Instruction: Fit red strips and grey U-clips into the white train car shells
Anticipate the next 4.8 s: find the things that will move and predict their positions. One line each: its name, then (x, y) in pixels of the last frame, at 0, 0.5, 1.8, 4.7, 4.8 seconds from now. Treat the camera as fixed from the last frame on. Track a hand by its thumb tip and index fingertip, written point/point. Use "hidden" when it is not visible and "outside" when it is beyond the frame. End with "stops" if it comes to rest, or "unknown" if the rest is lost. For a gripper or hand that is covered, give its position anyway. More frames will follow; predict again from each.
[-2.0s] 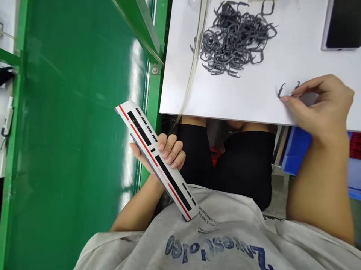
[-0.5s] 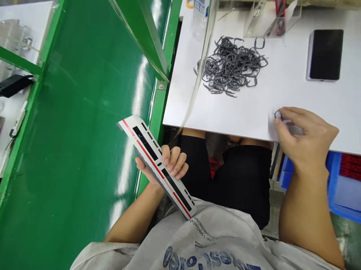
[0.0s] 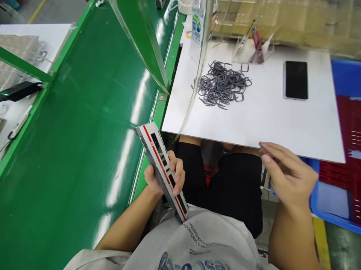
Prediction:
white train car shell: (163, 173) (207, 189) (207, 184) (208, 176) (203, 178)
left hand: (153, 169)/(172, 172) (203, 192)/(203, 184) (201, 187)/(201, 180) (207, 181)/(203, 175) (205, 182)/(202, 176)
right hand: (258, 154)/(260, 145) (244, 199)/(234, 182) (237, 197)/(228, 178) unknown

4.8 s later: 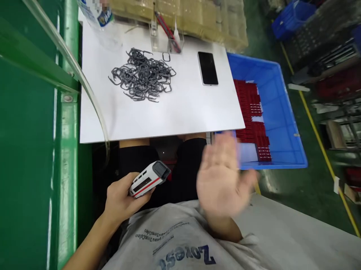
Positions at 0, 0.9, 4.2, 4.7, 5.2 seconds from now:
white train car shell: (149, 179) (138, 181) outside outside hidden
white train car shell: hidden hidden outside (140, 154) (131, 188)
left hand: (151, 182)/(146, 178) (148, 181)/(141, 179) outside/(4, 179) (123, 186)/(143, 172) (123, 184)/(137, 164)
right hand: (228, 155)/(207, 136) (240, 177)/(198, 159) unknown

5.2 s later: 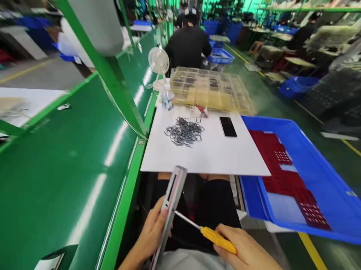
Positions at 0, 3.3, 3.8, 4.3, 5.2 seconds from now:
white train car shell: (169, 214) hidden (180, 213) (183, 206) (216, 154)
red plastic strip: hidden (307, 168) (224, 159) (215, 158) (227, 160)
right hand: (215, 248)/(218, 255) (322, 184)/(312, 178) (228, 152)/(225, 152) (219, 159)/(217, 153) (242, 162)/(242, 149)

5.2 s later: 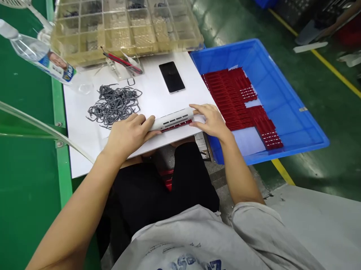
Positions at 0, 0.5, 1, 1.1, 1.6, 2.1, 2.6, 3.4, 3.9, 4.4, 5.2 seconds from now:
white train car shell: (152, 126) (155, 127) (157, 126) (156, 128) (149, 130) (148, 131) (150, 129) (149, 129) (174, 147) (159, 191) (95, 214)
left hand: (158, 130)/(150, 120) (161, 131)/(154, 121) (162, 131)/(155, 124) (163, 131)/(153, 127) (175, 127)/(168, 123) (176, 128)/(169, 125) (177, 126)/(174, 116) (178, 127)/(175, 120) (149, 162)/(151, 143) (124, 222)/(122, 200) (101, 246)/(106, 204)
right hand: (187, 123)/(187, 105) (188, 123)/(187, 109) (189, 125)/(187, 107) (190, 124)/(187, 108) (188, 124)/(189, 116) (189, 124)/(189, 116) (189, 124)/(189, 117) (188, 130)/(187, 106) (201, 137)/(201, 137) (193, 166)/(193, 161) (110, 253)/(127, 228)

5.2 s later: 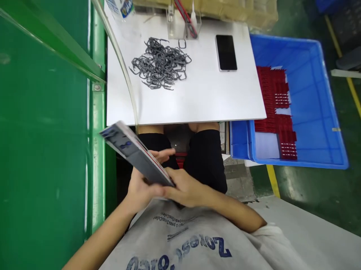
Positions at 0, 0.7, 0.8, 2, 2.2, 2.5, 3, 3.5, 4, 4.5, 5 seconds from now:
white train car shell: (144, 160) (164, 159) (163, 159) (146, 155) (151, 154) (157, 153) (161, 158) (160, 161) (166, 166) (131, 172) (117, 167)
grey U-clip: hidden hidden hidden (184, 85) (189, 92) (186, 90) (161, 128) hidden hidden hidden hidden
left hand: (160, 184)/(155, 154) (166, 172)/(162, 164) (167, 178)/(163, 167) (156, 165)/(154, 165) (157, 165)/(154, 166) (159, 167)/(157, 166) (161, 169)/(162, 168) (162, 173)/(162, 172) (166, 178)/(167, 175) (109, 192)/(137, 153) (121, 188)/(116, 153)
right hand: (156, 195)/(160, 183) (157, 153)/(177, 162) (158, 151)/(177, 159) (186, 77)/(188, 81) (192, 88)/(192, 87) (184, 94)/(181, 92) (165, 133)/(152, 127) (169, 147)/(152, 133) (174, 159)/(166, 145) (188, 137)/(187, 127) (173, 142)/(172, 141)

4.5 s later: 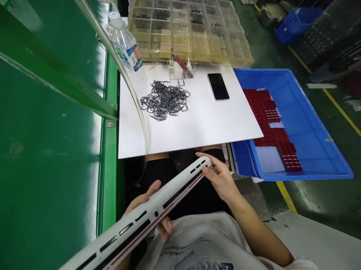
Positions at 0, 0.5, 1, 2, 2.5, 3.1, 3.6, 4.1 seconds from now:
white train car shell: (151, 213) (134, 206) (108, 212) (157, 196) (167, 198) (180, 212) (187, 215) (188, 208)
grey U-clip: hidden hidden (191, 123) (179, 155) (167, 188) hidden hidden hidden
left hand: (135, 240)/(155, 191) (141, 231)/(133, 192) (89, 226)/(109, 196) (168, 207)/(163, 207) (174, 208)/(169, 207) (182, 226)/(176, 223) (191, 237)/(183, 230) (191, 229)/(185, 226)
right hand: (199, 168)/(194, 155) (184, 172)/(181, 169) (184, 128)/(181, 126) (193, 121)/(191, 123) (172, 202)/(161, 190) (190, 224)/(179, 206) (205, 216)/(194, 207) (210, 209)/(196, 197)

